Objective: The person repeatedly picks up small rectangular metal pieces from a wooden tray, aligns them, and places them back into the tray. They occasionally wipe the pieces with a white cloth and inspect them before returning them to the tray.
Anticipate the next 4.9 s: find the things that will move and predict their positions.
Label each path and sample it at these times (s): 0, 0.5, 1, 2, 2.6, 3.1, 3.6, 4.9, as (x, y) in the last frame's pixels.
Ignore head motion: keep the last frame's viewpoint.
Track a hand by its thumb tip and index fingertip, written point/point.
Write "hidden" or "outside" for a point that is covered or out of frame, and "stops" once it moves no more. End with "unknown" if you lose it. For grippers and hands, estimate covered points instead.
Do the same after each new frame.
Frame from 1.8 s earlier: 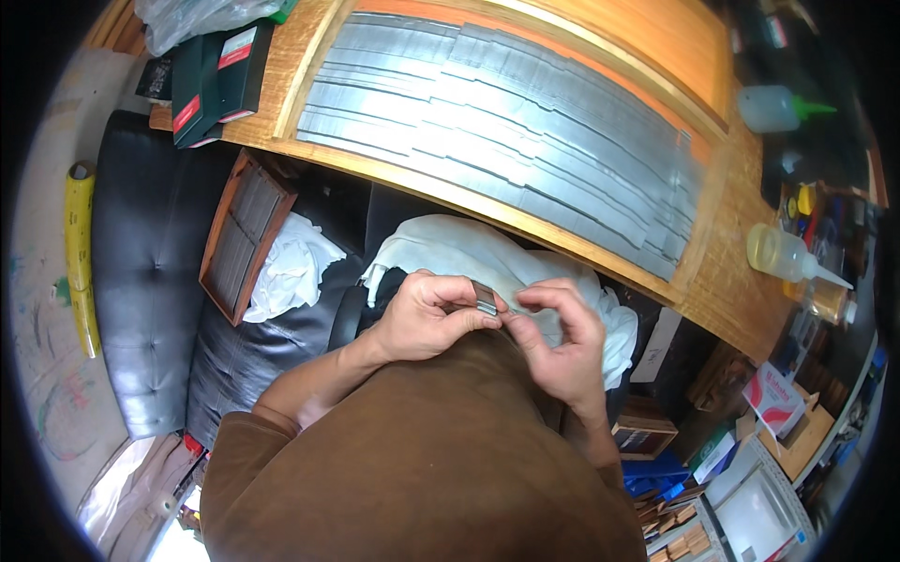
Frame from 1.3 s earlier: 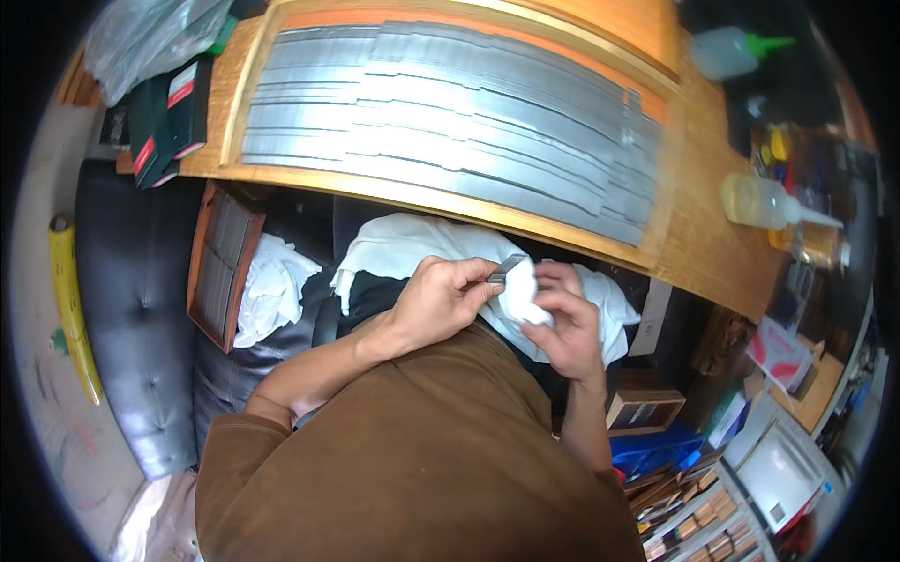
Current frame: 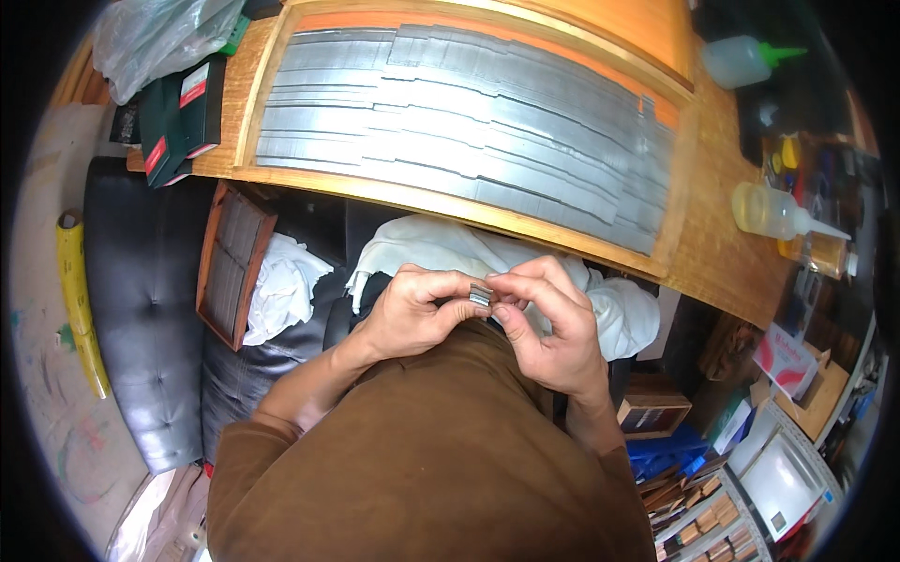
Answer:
bundle of thin metal needles: (481, 295) (473, 294) (475, 296) (488, 299) (490, 299) (489, 298) (488, 299) (710, 299)
left hand: (483, 304)/(490, 295) (481, 322)/(474, 317) (473, 316)/(472, 307) (484, 324)/(483, 316) (484, 322)/(485, 315) (484, 322)/(483, 315) (482, 323)/(481, 315) (476, 298)/(483, 282)
right hand: (504, 304)/(497, 281) (492, 306)/(481, 287) (491, 308)/(481, 289) (484, 306)/(494, 296) (485, 306)/(496, 298) (489, 304)/(497, 299) (485, 303)/(491, 295) (745, 287)/(734, 286)

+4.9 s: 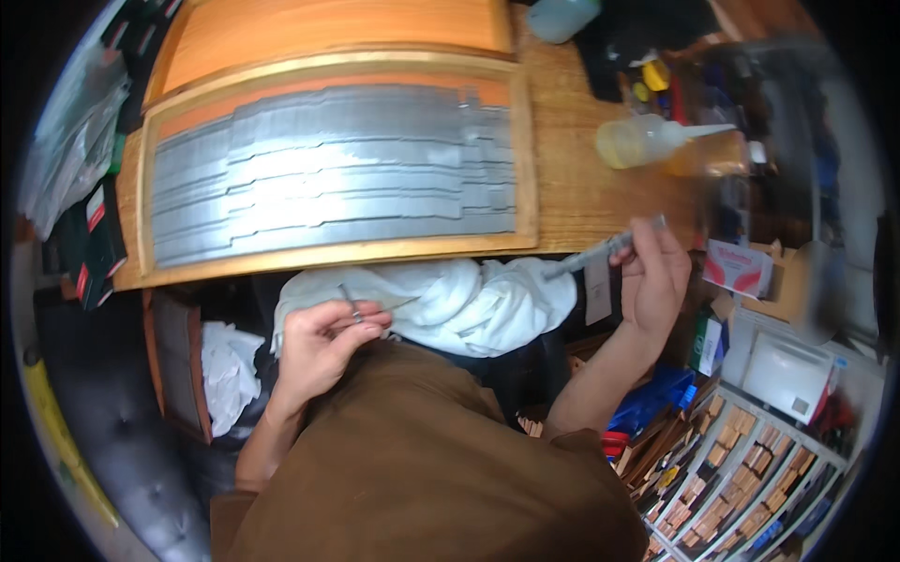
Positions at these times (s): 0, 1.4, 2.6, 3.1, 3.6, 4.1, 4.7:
bundle of thin metal needles: (602, 249) (375, 304) (356, 328) (379, 312) (525, 281) (426, 326) (404, 310)
left hand: (374, 327)/(377, 310) (383, 325)/(382, 319) (371, 340)/(374, 331) (391, 328)/(390, 312) (459, 340)/(455, 279) (391, 264)/(429, 282) (414, 295)/(412, 305)
right hand: (635, 223)/(624, 228) (367, 303)/(365, 301) (384, 332)/(357, 320) (399, 351)/(417, 344) (506, 315)/(521, 323) (435, 371)/(451, 367) (407, 364)/(424, 360)

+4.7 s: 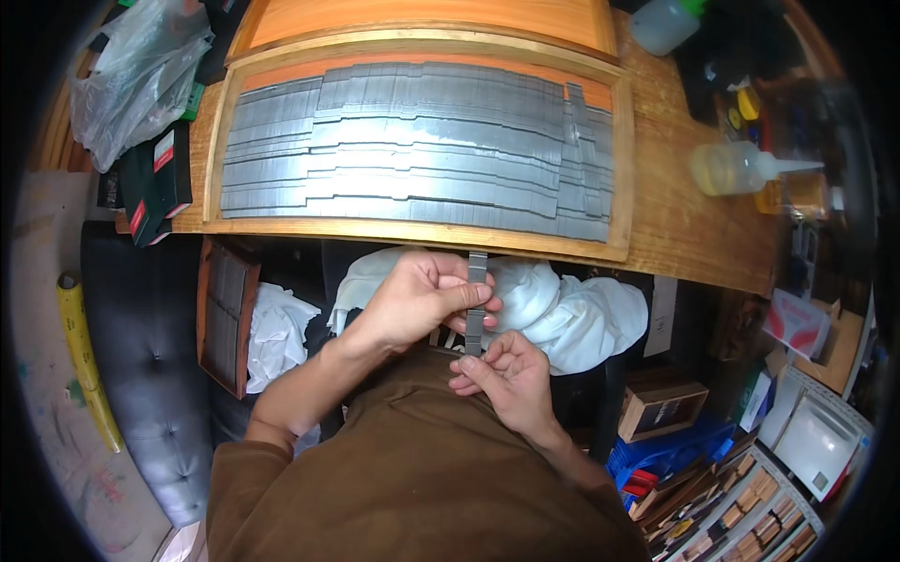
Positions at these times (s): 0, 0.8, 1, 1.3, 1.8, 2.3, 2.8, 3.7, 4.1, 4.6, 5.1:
bundle of thin metal needles: (475, 305) (437, 302) (411, 294) (384, 284) (394, 272) hidden hidden hidden hidden hidden (387, 261)
left hand: (489, 290)/(485, 301) (439, 297)/(449, 269) (413, 287)/(414, 250) (386, 268)/(386, 218) (390, 259)/(403, 212) unknown
right hand: (467, 362)/(486, 361) (444, 358)/(442, 349) (427, 356)/(420, 353) (409, 355)/(399, 358) (416, 337)/(405, 340) unknown

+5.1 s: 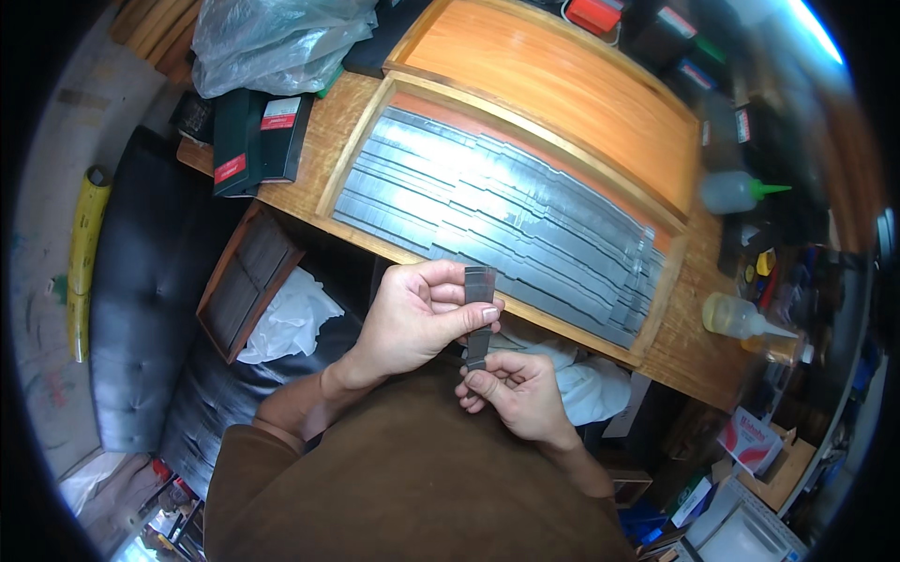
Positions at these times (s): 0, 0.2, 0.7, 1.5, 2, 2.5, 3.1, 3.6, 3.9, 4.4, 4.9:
bundle of thin metal needles: (478, 318) (472, 321) (473, 336) (474, 349) (477, 334) (462, 331) (472, 280) (465, 19) (432, 33) stops
left hand: (489, 307)/(492, 283) (481, 309)/(484, 287) (480, 321)/(486, 289) (477, 340)/(485, 299) (481, 349)/(492, 325) (469, 325)/(480, 318) (488, 304)/(494, 293) (397, 111)/(378, 74) (411, 124)/(410, 73) (449, 115)/(434, 78) (448, 102)/(421, 83)
right hand: (468, 373)/(460, 373) (467, 380)/(456, 382) (481, 395)/(465, 399) (488, 409)/(471, 415) (472, 386)/(469, 389) (463, 385)/(468, 381) (484, 286)/(484, 264) outside (461, 4)/(463, 11) (456, 16)/(464, 17) (462, 30)/(454, 33)

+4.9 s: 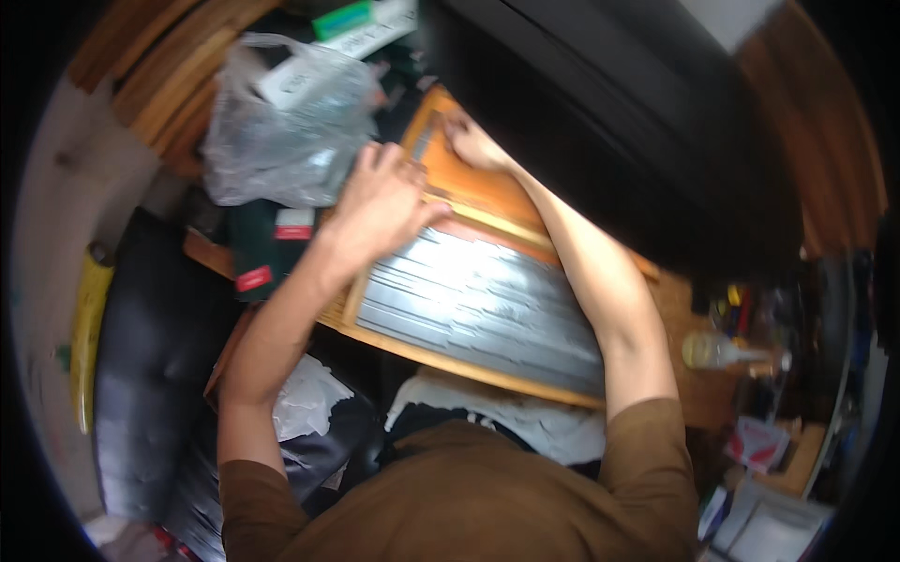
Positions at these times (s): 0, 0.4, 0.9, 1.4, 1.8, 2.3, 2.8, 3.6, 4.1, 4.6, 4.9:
bundle of thin metal needles: (620, 335) (620, 335) (611, 332) (611, 334) (609, 333) (609, 333) (612, 332) (570, 391) (516, 448) (524, 431) (510, 439)
left hand: (445, 209)/(417, 189) (511, 302)/(510, 272) (569, 406)/(586, 379) (582, 410)/(590, 378) (584, 408)/(589, 377) (584, 408)/(592, 377) (585, 409)/(590, 379) (576, 375)/(598, 365) (535, 430)/(546, 423) (545, 419)/(555, 413) (527, 427)/(540, 413)
right hand: (449, 132)/(441, 133) (670, 270)/(664, 268) (620, 331)/(625, 329) (605, 337)/(622, 314) (611, 337)/(628, 312) (612, 333)/(627, 322) (612, 329)/(628, 326) (560, 418)/(587, 396) (505, 496)/(506, 480) (495, 476)/(498, 465) (563, 484)/(563, 462)

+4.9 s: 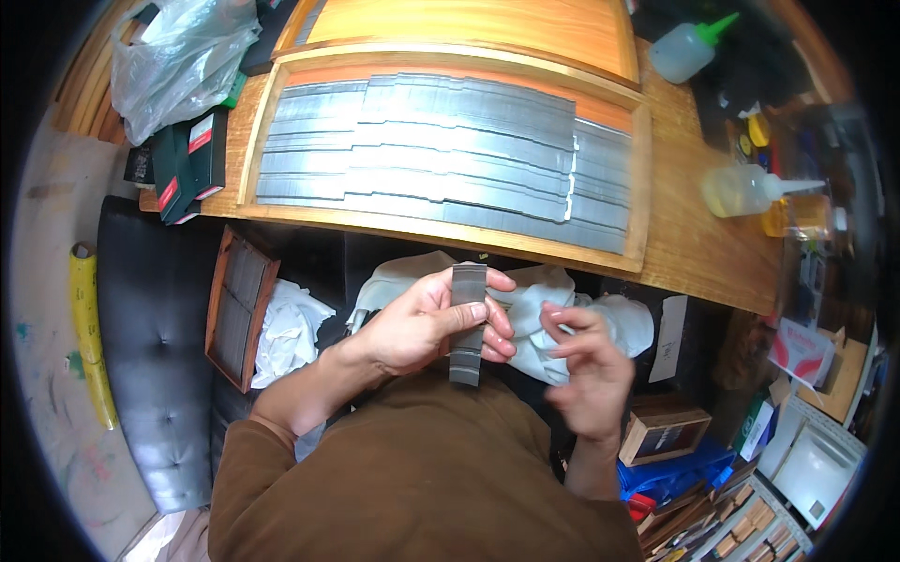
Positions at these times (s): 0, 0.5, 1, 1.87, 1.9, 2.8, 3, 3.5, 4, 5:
bundle of thin metal needles: (467, 325) (446, 338) (445, 333) (455, 337) (454, 337) (464, 348) stops
left hand: (485, 304)/(510, 286) (458, 316)/(485, 276) (459, 313)/(485, 273) (468, 315)/(495, 274) (468, 315)/(494, 274) (474, 324)/(498, 279) stops
right hand: (550, 391)/(550, 358) (646, 313)/(561, 279) (641, 305)/(559, 278) (641, 303)/(564, 276) (642, 304)/(564, 277) (639, 295)/(552, 278) (631, 291)/(547, 276) (639, 297)/(558, 281) (643, 292)/(567, 285) (630, 290)/(557, 291)

